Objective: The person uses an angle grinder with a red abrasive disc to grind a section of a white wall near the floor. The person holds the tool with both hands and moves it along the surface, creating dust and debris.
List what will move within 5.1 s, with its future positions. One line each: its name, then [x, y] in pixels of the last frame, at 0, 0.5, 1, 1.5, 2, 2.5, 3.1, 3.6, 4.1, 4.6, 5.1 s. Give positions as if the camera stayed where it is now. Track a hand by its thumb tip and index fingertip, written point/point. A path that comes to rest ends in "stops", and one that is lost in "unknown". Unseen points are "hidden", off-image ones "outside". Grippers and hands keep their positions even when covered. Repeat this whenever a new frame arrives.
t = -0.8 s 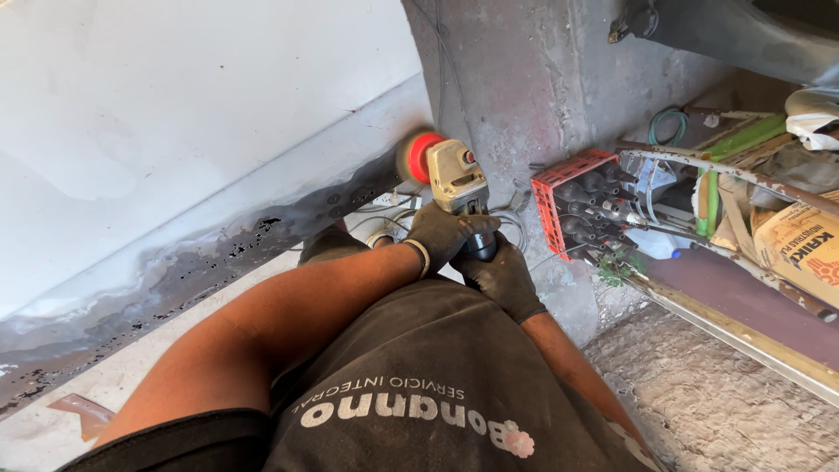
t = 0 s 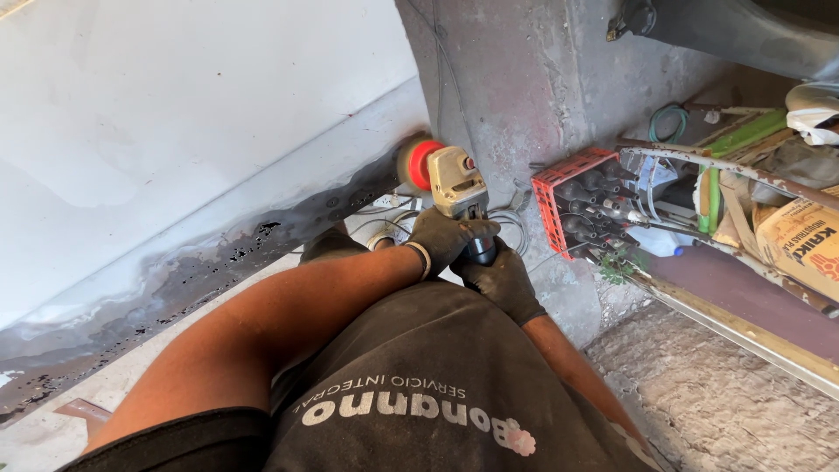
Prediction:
angle grinder with red wire cup brush: [456, 186] [458, 187] [462, 191] [470, 195] [472, 187] [473, 180] [468, 179] [460, 192] [458, 165] [465, 189] [460, 136]
left hand: [493, 226]/[484, 214] [493, 227]/[483, 216] [493, 226]/[485, 216] [500, 228]/[490, 219] [503, 223]/[493, 216] [500, 218]/[491, 211] [515, 213]/[479, 213] [508, 219]/[478, 231] [506, 202]/[469, 196] [503, 226]/[471, 213] [497, 167]/[467, 155]
right hand: [452, 265]/[469, 255] [448, 264]/[465, 253] [453, 271]/[469, 260] [458, 276]/[473, 266] [461, 271]/[475, 260] [459, 263]/[472, 251] [455, 263]/[465, 250] [445, 268]/[453, 252] [441, 249]/[444, 233] [445, 262]/[442, 251] [445, 213]/[438, 205]

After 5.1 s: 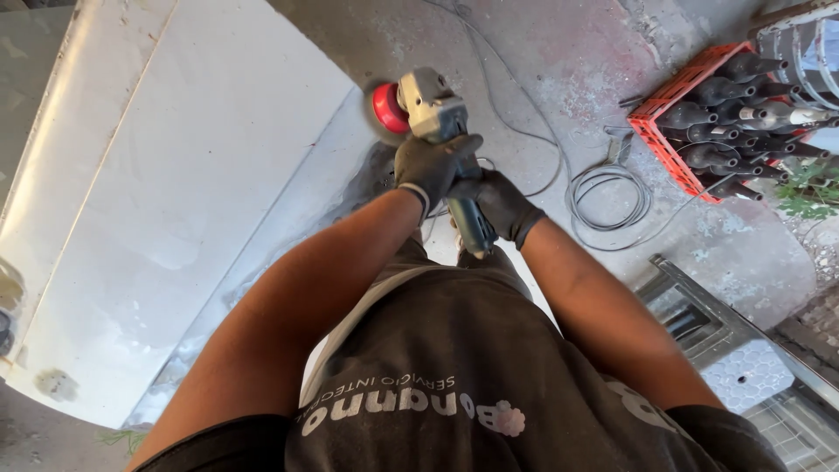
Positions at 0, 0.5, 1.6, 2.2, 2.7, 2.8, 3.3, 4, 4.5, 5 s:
angle grinder with red wire cup brush: [437, 115] [447, 137] [460, 158] [481, 189] [469, 174] [460, 174] [456, 180] [447, 154] [432, 152] [438, 154]
left hand: [480, 133]/[456, 130] [495, 156]/[466, 150] [504, 176]/[474, 171] [527, 211]/[497, 209] [489, 202]/[496, 193] [489, 213]/[492, 193] [491, 250]/[499, 213] [502, 177]/[485, 180] [457, 163]/[455, 172] [466, 194]/[469, 185]
right hand: [445, 198]/[446, 190] [454, 221]/[453, 212] [466, 235]/[463, 236] [478, 258]/[475, 247] [471, 251]/[484, 224] [463, 258]/[477, 223] [481, 233]/[481, 232] [461, 232]/[467, 210] [457, 232]/[464, 202] [466, 236]/[467, 223]

